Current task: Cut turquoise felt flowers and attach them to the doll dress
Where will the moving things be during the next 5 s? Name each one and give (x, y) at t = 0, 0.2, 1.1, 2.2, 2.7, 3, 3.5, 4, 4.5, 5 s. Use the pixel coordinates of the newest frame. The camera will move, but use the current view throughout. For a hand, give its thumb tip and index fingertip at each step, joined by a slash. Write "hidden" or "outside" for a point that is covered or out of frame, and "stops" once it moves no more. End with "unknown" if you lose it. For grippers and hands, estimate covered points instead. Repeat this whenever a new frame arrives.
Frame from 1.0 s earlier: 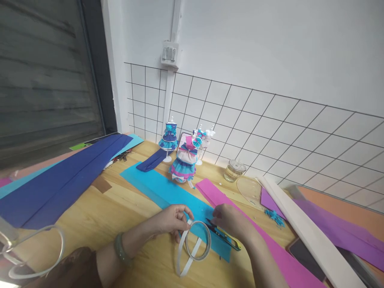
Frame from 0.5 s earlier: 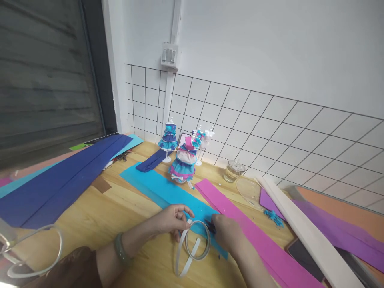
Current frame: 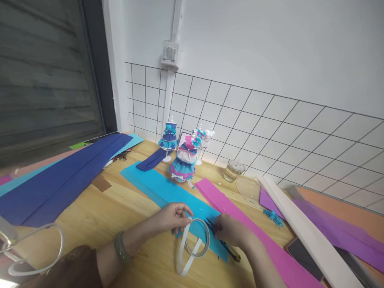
roll of white double-sided tape: (197, 238) (196, 236) (192, 245) (192, 249) (194, 252) (196, 256) (198, 256) (203, 258) (211, 255) (209, 246)
small black and gold snips: (212, 226) (213, 218) (198, 220) (196, 219) (198, 218) (215, 213) (210, 215) stops
left hand: (192, 221)/(192, 217) (193, 219)/(192, 216) (194, 221)/(194, 214) (195, 226)/(196, 216) (194, 227)/(195, 213) (195, 228)/(196, 209) (195, 226)/(196, 208) (195, 215)/(195, 206) (182, 192)/(194, 202) (187, 201)/(198, 211)
right hand: (223, 236)/(218, 234) (217, 225)/(217, 231) (199, 216)/(211, 235) (199, 217)/(205, 231) (202, 217)/(212, 233) (214, 215)/(216, 220) (210, 239)/(204, 236) (214, 235)/(204, 238) (212, 226)/(200, 221) (198, 207)/(197, 213)

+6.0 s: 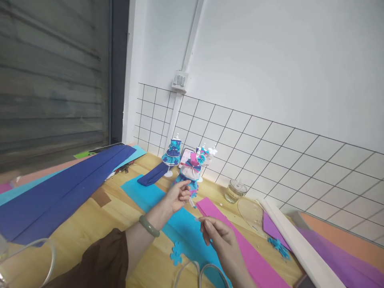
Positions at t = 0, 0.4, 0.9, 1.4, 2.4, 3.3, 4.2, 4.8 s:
right hand: (206, 221)/(199, 228) (202, 195)/(196, 193) (199, 190)/(195, 186) (196, 188)/(194, 182) (196, 192)/(193, 190) (187, 240)/(181, 245) (186, 228)/(183, 231) (201, 193)/(200, 185)

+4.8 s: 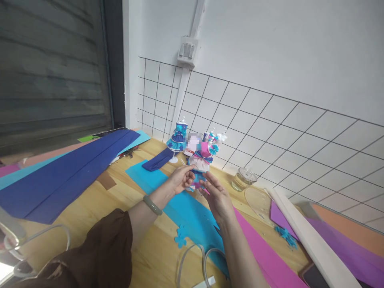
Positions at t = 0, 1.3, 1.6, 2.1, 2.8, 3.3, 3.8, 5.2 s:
turquoise felt flower: (181, 234) (181, 234) (181, 234) (182, 235) (182, 235) (189, 230) (197, 215) (215, 189)
left hand: (194, 165)/(194, 171) (182, 156)/(181, 158) (183, 157)/(182, 156) (185, 158)/(183, 159) (184, 159)/(182, 160) (184, 158)/(182, 159) (193, 156)/(193, 159) (213, 186)/(215, 176)
right hand: (208, 181)/(207, 173) (193, 226)/(188, 231) (194, 228)/(187, 231) (194, 236)/(188, 238) (192, 235)/(188, 237) (199, 229)/(196, 235) (205, 209)/(205, 213) (217, 187)/(216, 197)

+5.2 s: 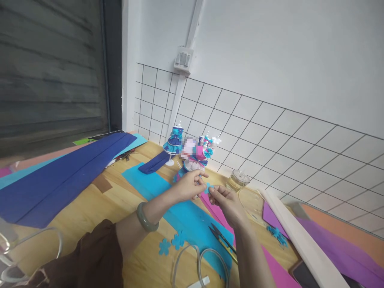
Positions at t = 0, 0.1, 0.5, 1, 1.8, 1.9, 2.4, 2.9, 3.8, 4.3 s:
turquoise felt flower: (208, 189) (207, 189) (205, 188) (202, 187) (192, 178) (191, 177) (192, 173) stops
left hand: (207, 187)/(209, 178) (207, 187)/(209, 177) (204, 185)/(205, 179) (195, 176)/(191, 178) (190, 171)/(186, 175) (189, 172)/(185, 175) stops
right hand: (211, 188)/(210, 197) (212, 187)/(210, 197) (207, 190)/(205, 186) (206, 188)/(205, 189) (194, 177)/(196, 178) (193, 174)/(195, 176) (193, 172)/(195, 174) (194, 172)/(198, 176) (211, 142)/(210, 137) (209, 143)/(204, 144)

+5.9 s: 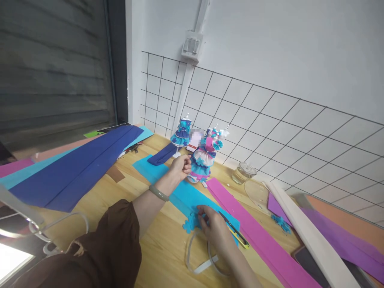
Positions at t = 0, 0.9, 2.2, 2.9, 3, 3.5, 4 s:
turquoise felt flower: (194, 214) (193, 216) (191, 221) stops
left hand: (191, 159)/(190, 158) (191, 159)/(190, 157) (194, 161)/(193, 159) (192, 159)/(189, 161) (192, 161)/(190, 163) (204, 169)/(201, 169) (203, 168)/(199, 169)
right hand: (202, 217)/(195, 209) (199, 214)/(193, 207) (216, 200)/(213, 198) (218, 135)/(214, 134) (218, 135)/(214, 135) (218, 134)/(217, 136) (224, 137)/(225, 132)

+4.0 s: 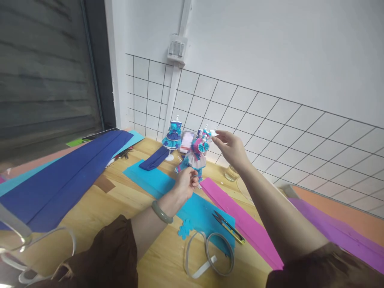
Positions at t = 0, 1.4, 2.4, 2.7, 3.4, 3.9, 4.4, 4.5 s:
roll of white double-sided tape: (220, 254) (229, 234) (221, 243) (223, 248) (223, 244) (223, 247) (221, 245) (220, 244)
small black and gold snips: (222, 220) (222, 220) (222, 220) (222, 220) (228, 220) (227, 221) (235, 219) (236, 219)
left hand: (196, 170)/(192, 171) (223, 207)/(213, 222) (228, 223)/(227, 228) (225, 226)/(225, 230) (221, 225)/(219, 224) (221, 222)/(220, 222) stops
right hand: (214, 138)/(214, 133) (233, 223)/(226, 220) (222, 234)/(225, 243) (222, 243)/(226, 251) (230, 223)/(227, 226) (228, 221)/(225, 225) (237, 212)/(231, 223) (227, 217)/(224, 220)

